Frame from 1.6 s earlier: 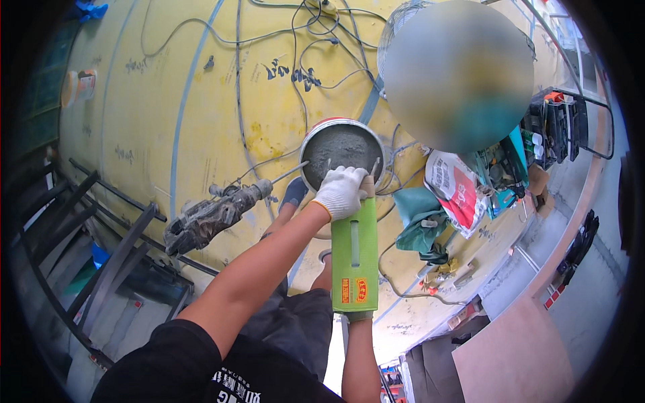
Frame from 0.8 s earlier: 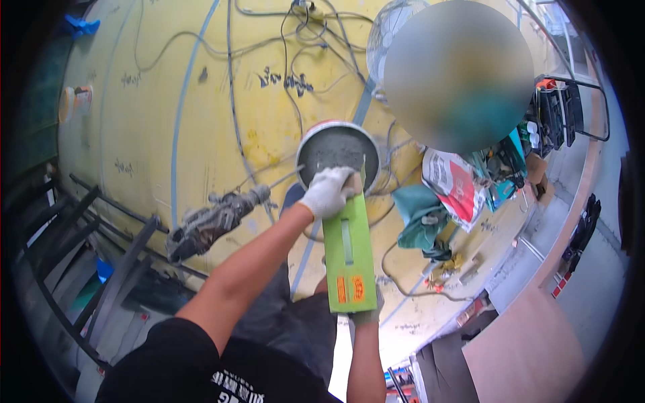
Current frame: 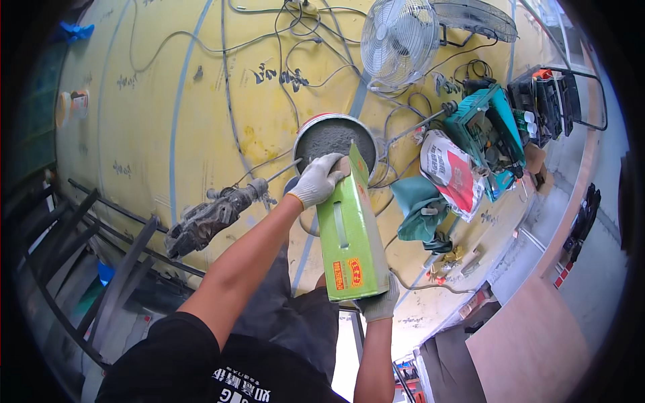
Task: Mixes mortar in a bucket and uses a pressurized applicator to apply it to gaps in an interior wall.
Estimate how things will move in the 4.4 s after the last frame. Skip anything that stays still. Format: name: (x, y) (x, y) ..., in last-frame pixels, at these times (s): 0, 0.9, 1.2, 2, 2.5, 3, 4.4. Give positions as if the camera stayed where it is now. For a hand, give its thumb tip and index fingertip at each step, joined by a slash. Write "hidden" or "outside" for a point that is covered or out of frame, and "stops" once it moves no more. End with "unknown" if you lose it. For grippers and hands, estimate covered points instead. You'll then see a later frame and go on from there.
green cardboard box: (351, 234) (376, 220) (383, 223) (383, 223) (393, 234) (396, 243) (396, 243)
gray power drill with mixing paddle: (214, 217) (214, 217) (214, 217) (214, 217) (214, 217) (234, 218) (301, 195)
left hand: (342, 169)/(341, 154) (385, 253)/(387, 245) (386, 265)/(390, 262) (381, 265)/(385, 259) (184, 251)/(159, 250) (207, 246)/(203, 236) (290, 196)/(297, 205)
right hand: (391, 267)/(374, 254) (395, 258)/(385, 256) (409, 246)/(402, 244) (398, 235)/(399, 234) (410, 250)/(421, 246) (230, 293)/(244, 268) (279, 215)/(284, 214)

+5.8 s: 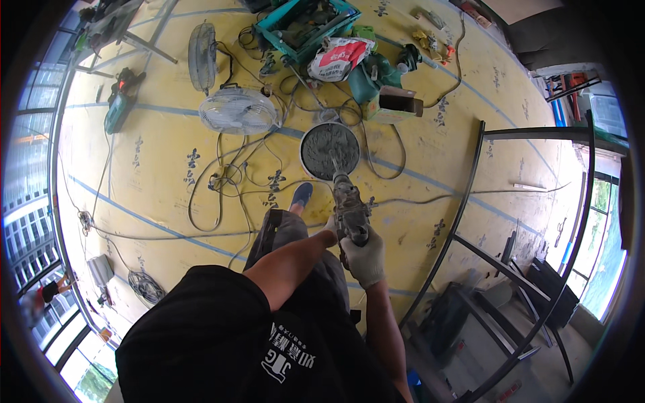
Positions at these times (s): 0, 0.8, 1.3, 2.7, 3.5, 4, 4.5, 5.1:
gray power drill with mixing paddle: (350, 209) (354, 212) (352, 219) (342, 226) (341, 222) (335, 230) (323, 223) (309, 215)
left hand: (341, 208)/(348, 203) (347, 217)/(352, 207) (344, 223)/(347, 209) (332, 222)/(341, 216) (342, 214)/(349, 210) unknown
right hand: (349, 238)/(348, 234) (356, 241)/(357, 238) (354, 248)/(354, 246) (345, 258)/(342, 250) (343, 251)/(342, 252) (332, 255)/(332, 251) (321, 253)/(323, 246) (305, 242)/(309, 238)

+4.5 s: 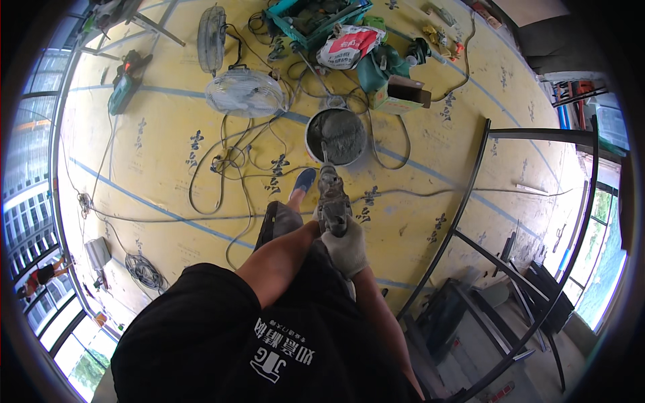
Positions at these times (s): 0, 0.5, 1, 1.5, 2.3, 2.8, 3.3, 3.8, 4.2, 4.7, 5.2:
gray power drill with mixing paddle: (334, 200) (321, 192) (305, 181) (294, 167) (301, 143) (375, 151) (420, 144) (447, 130) (447, 136) (439, 149) (435, 148)
right hand: (328, 233)/(330, 227) (313, 221)/(317, 217) (294, 206)/(300, 201) (280, 187)/(287, 181) (284, 164)/(293, 161) (366, 130)/(364, 130) (441, 125)/(439, 128) (471, 115)/(473, 117) (472, 124)/(473, 125) (466, 135)/(465, 134) (464, 135)/(466, 137)

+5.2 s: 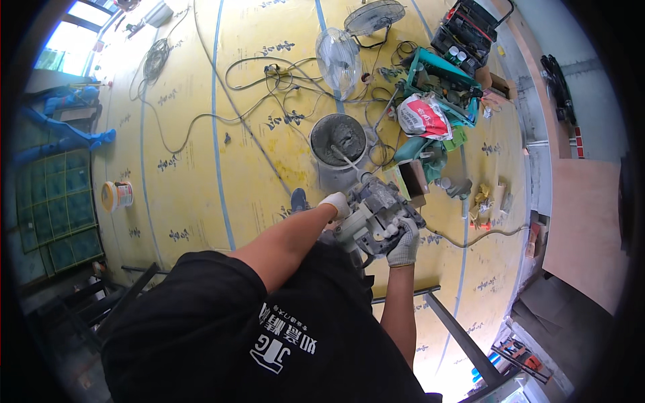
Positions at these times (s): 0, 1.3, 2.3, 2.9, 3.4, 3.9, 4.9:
left hand: (346, 213)/(339, 215) (344, 213)/(342, 216) (347, 212)/(339, 214) (345, 216)/(343, 219) (350, 216)/(344, 218) (350, 217)/(348, 219) (359, 218)/(350, 219)
right hand: (402, 220)/(402, 223) (389, 206)/(390, 207) (387, 208)/(388, 209) (388, 213)/(391, 215) (389, 211)/(391, 213) (394, 212)/(396, 215) (400, 213)/(402, 215)

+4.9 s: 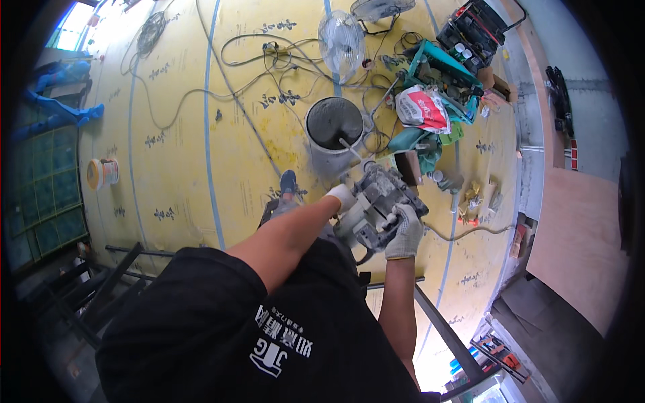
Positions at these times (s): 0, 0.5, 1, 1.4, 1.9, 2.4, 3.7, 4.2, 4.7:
gray power drill with mixing paddle: (377, 200) (382, 197) (382, 187) (377, 175) (377, 166) (369, 164) (367, 176) (368, 184) (365, 186)
left hand: (353, 206)/(344, 206) (352, 200)/(347, 201) (349, 194)/(349, 193) (350, 181)/(349, 183) (352, 173)/(350, 174) (352, 170)/(345, 169) (340, 183)/(336, 182) (344, 186)/(336, 187) (341, 188)/(333, 190)
right hand: (400, 205)/(403, 207) (401, 203)/(403, 204) (398, 187)/(401, 187) (393, 175)/(396, 173) (392, 163)/(394, 158) (386, 158)/(387, 153) (391, 175)/(392, 170) (391, 181)/(392, 179) (388, 181)/(390, 181)

